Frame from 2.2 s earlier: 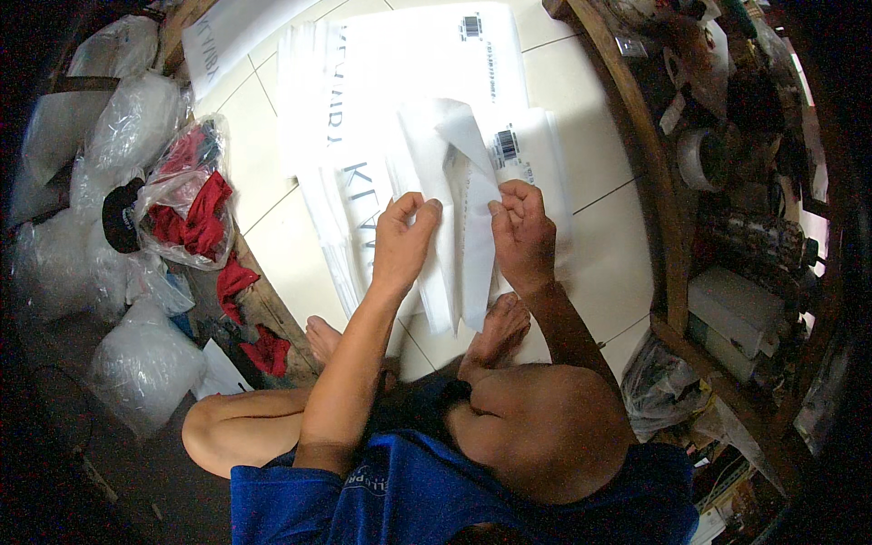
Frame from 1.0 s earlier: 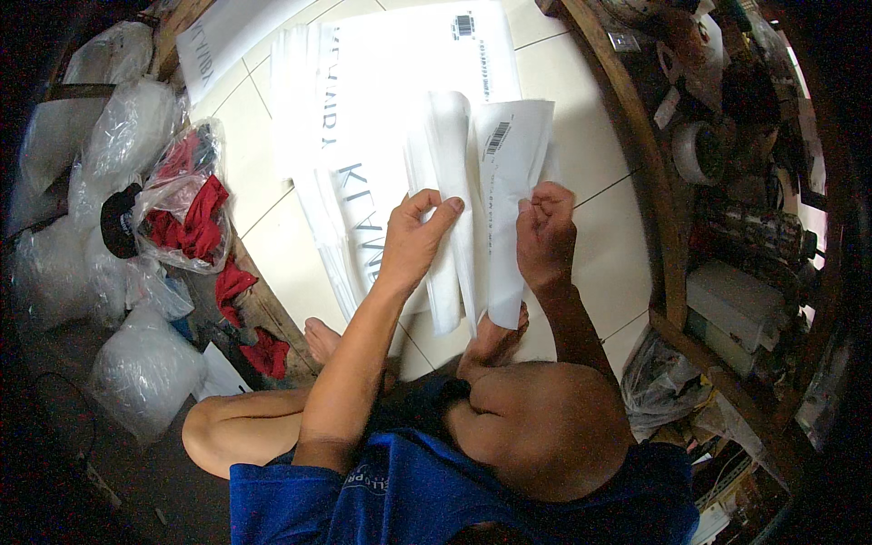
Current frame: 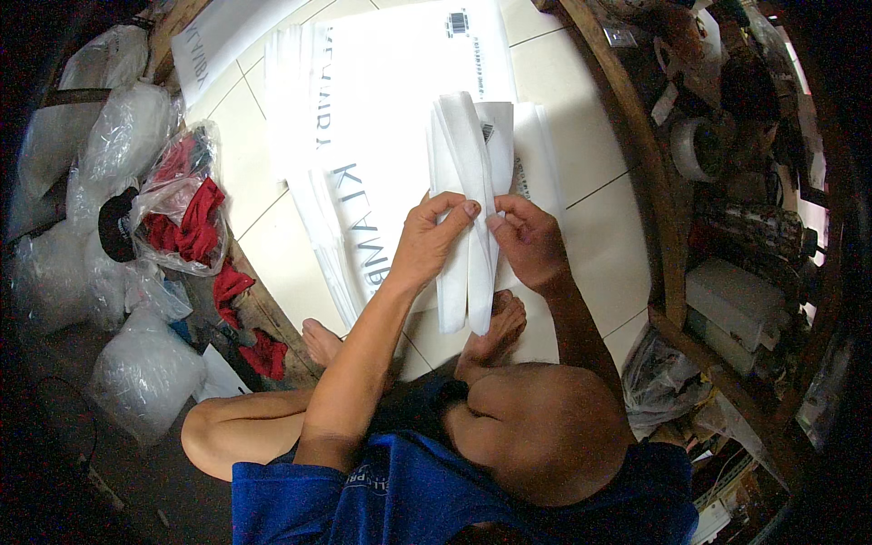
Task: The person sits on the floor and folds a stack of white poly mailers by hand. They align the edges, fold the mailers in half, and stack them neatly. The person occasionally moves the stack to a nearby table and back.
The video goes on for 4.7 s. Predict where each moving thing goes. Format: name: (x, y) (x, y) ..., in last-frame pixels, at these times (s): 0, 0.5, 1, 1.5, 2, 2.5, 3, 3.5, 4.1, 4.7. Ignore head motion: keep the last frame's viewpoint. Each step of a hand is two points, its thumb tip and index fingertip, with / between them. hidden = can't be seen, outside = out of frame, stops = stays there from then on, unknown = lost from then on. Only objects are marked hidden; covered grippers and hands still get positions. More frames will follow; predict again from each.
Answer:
thin batch of white poly mailers: (467, 188) (474, 184) (476, 184) (474, 184) (477, 184) (478, 184) (481, 182) (463, 193) (356, 126) (237, 32)
left hand: (471, 204)/(472, 214) (475, 202)/(476, 213) (477, 210)/(471, 213) (472, 209)/(467, 215) (474, 207)/(469, 210) (474, 208)/(472, 208) (477, 209)/(483, 207) (403, 182)/(422, 149) (236, 58)/(233, 43) outside
right hand: (487, 222)/(492, 205) (488, 226)/(491, 209) (489, 217)/(493, 216) (492, 216)/(491, 218) (491, 218)/(495, 213) (487, 223)/(497, 214) (488, 228)/(503, 206) (585, 198)/(598, 172) (542, 173)/(534, 156) (261, 49)/(268, 49)

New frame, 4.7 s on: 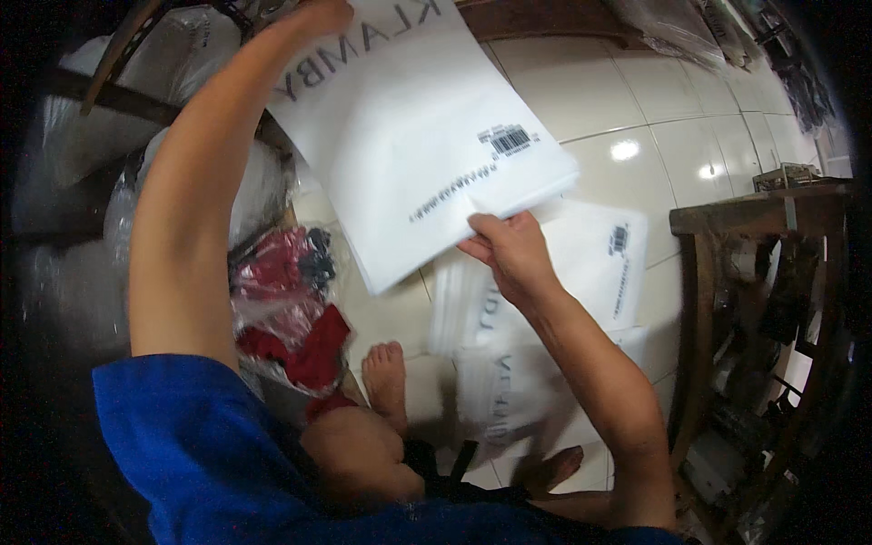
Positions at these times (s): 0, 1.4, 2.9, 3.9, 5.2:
thin batch of white poly mailers: (416, 136) (405, 109) stops
stack of white poly mailers: (525, 388) (525, 388) (540, 379) (606, 486) (630, 391)
left hand: (335, 17)/outside (443, 266)/(404, 233) (479, 389)/(443, 363) (588, 475)/(646, 452) outside/(742, 529)
right hand: (476, 223)/(471, 210) (646, 301)/(654, 293) (613, 358)/(616, 345) (622, 459)/(620, 448) (579, 351)/(560, 335)

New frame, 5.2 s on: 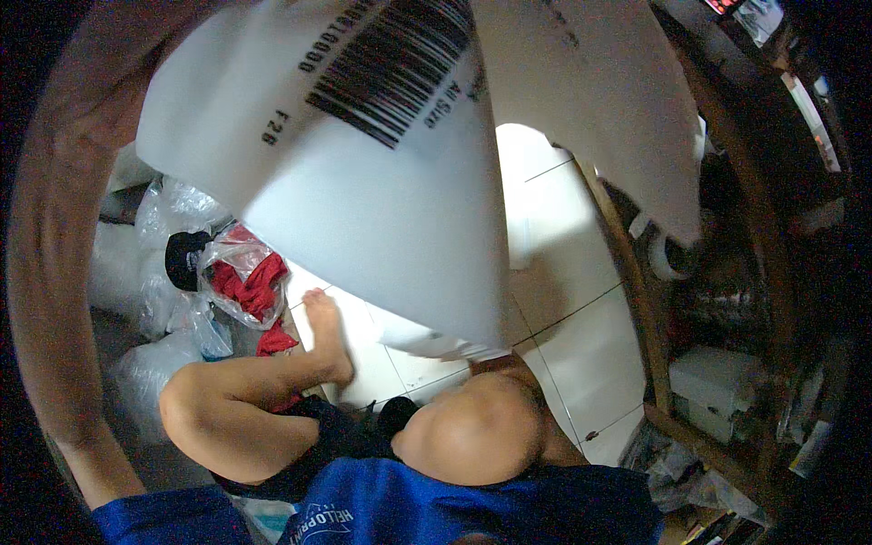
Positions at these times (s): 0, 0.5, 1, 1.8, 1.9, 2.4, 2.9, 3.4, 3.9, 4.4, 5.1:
stack of white poly mailers: (409, 163) (409, 226) (421, 193) (436, 202) (437, 204) (437, 208) (434, 202) (404, 201) (408, 203) (371, 190) (370, 191)
thick stack of white poly mailers: (518, 191) (518, 191) (518, 191) (518, 191) (518, 191) (329, 157) (327, 150) (368, 107) (383, 137) (334, 130) (308, 130)
left hand: (342, 30)/(328, 29) (329, 162)/(335, 170) (335, 211)/(344, 218) (368, 241)/(361, 248) (367, 242)/(357, 239) (385, 222)/(371, 218) (380, 220)/(365, 217) (379, 229)/(374, 224) (379, 227)/(375, 222) (379, 213)/(369, 216) (379, 215)/(350, 201)
right hand: (497, 273)/(486, 275) (542, 255)/(532, 255) (532, 193)/(541, 175) (527, 203)/(552, 188) (526, 205)/(558, 189) (526, 203)/(552, 192) (523, 194)/(545, 182) (427, 205)/(457, 170) (465, 207)/(481, 202) (390, 216)/(401, 194) (382, 186)/(409, 179)

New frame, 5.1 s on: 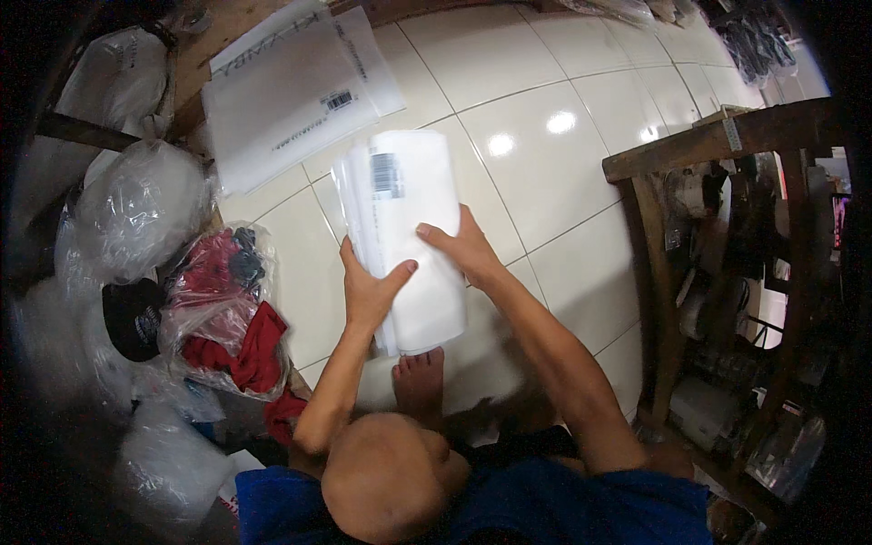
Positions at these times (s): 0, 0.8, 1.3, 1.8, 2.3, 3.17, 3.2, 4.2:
stack of white poly mailers: (406, 238) (422, 229) (450, 199) (400, 213) (400, 219) (426, 217) (425, 213) (355, 233)
thick stack of white poly mailers: (413, 225) (446, 223) (471, 194) (399, 206) (400, 211) (436, 217) (433, 214) (347, 231)
left hand: (411, 265)/(349, 231) (423, 295)/(362, 239) (422, 295)/(366, 238) (418, 287)/(364, 234) (413, 282)/(364, 230) (400, 272)/(388, 237) (399, 271)/(387, 238) (408, 301)/(387, 265)
right hand: (420, 227)/(435, 202) (464, 352)/(509, 168) (343, 359)/(306, 199) (388, 251)/(418, 86) (384, 322)/(395, 144) (439, 303)/(506, 231) (434, 296)/(502, 232) (369, 306)/(424, 248)

